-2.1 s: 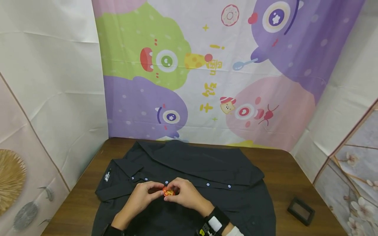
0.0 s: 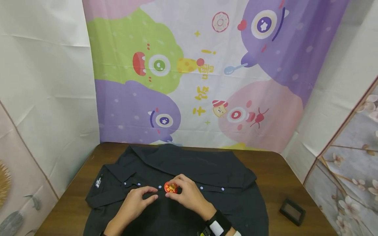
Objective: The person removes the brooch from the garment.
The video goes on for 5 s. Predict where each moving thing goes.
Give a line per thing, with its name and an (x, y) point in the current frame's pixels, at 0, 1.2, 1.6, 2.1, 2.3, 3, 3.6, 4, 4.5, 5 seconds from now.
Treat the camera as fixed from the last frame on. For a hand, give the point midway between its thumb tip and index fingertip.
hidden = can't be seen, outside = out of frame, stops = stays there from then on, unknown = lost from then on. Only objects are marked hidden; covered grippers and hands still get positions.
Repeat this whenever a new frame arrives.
red and yellow brooch: (171, 188) (177, 178) (181, 176) (187, 176) (188, 176) (194, 176) (200, 175) (203, 175) (210, 174) (215, 174)
right hand: (166, 186) (172, 177) (176, 175) (181, 175) (182, 175) (188, 174) (194, 173) (197, 173) (203, 172) (209, 172)

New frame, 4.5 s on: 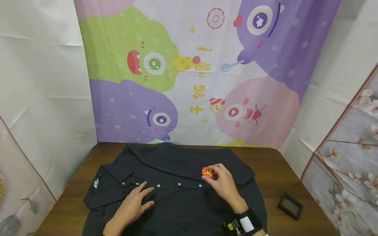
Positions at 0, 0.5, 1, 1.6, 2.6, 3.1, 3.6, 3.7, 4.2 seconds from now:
red and yellow brooch: (208, 172) (214, 172) (217, 173) (221, 174) (236, 170) (242, 170) (249, 172) (250, 173) (255, 176)
left hand: (155, 191) (155, 192) (154, 194) (154, 198) (151, 200) (150, 200) unknown
right hand: (202, 171) (207, 170) (211, 170) (214, 172) (228, 168) (235, 167) (241, 169) (242, 169) (246, 172)

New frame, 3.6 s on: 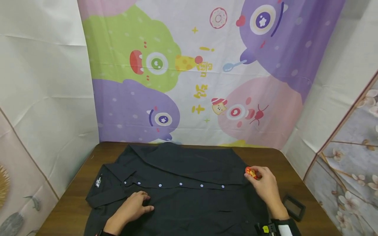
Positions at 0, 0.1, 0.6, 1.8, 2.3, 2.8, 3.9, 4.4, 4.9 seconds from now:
red and yellow brooch: (250, 172) (252, 173) (257, 177) (272, 184) (278, 188) (281, 190) (287, 198) (289, 202) (289, 203)
right hand: (243, 169) (244, 170) (248, 173) (262, 179) (268, 184) (271, 186) (277, 194) (279, 197) (280, 198)

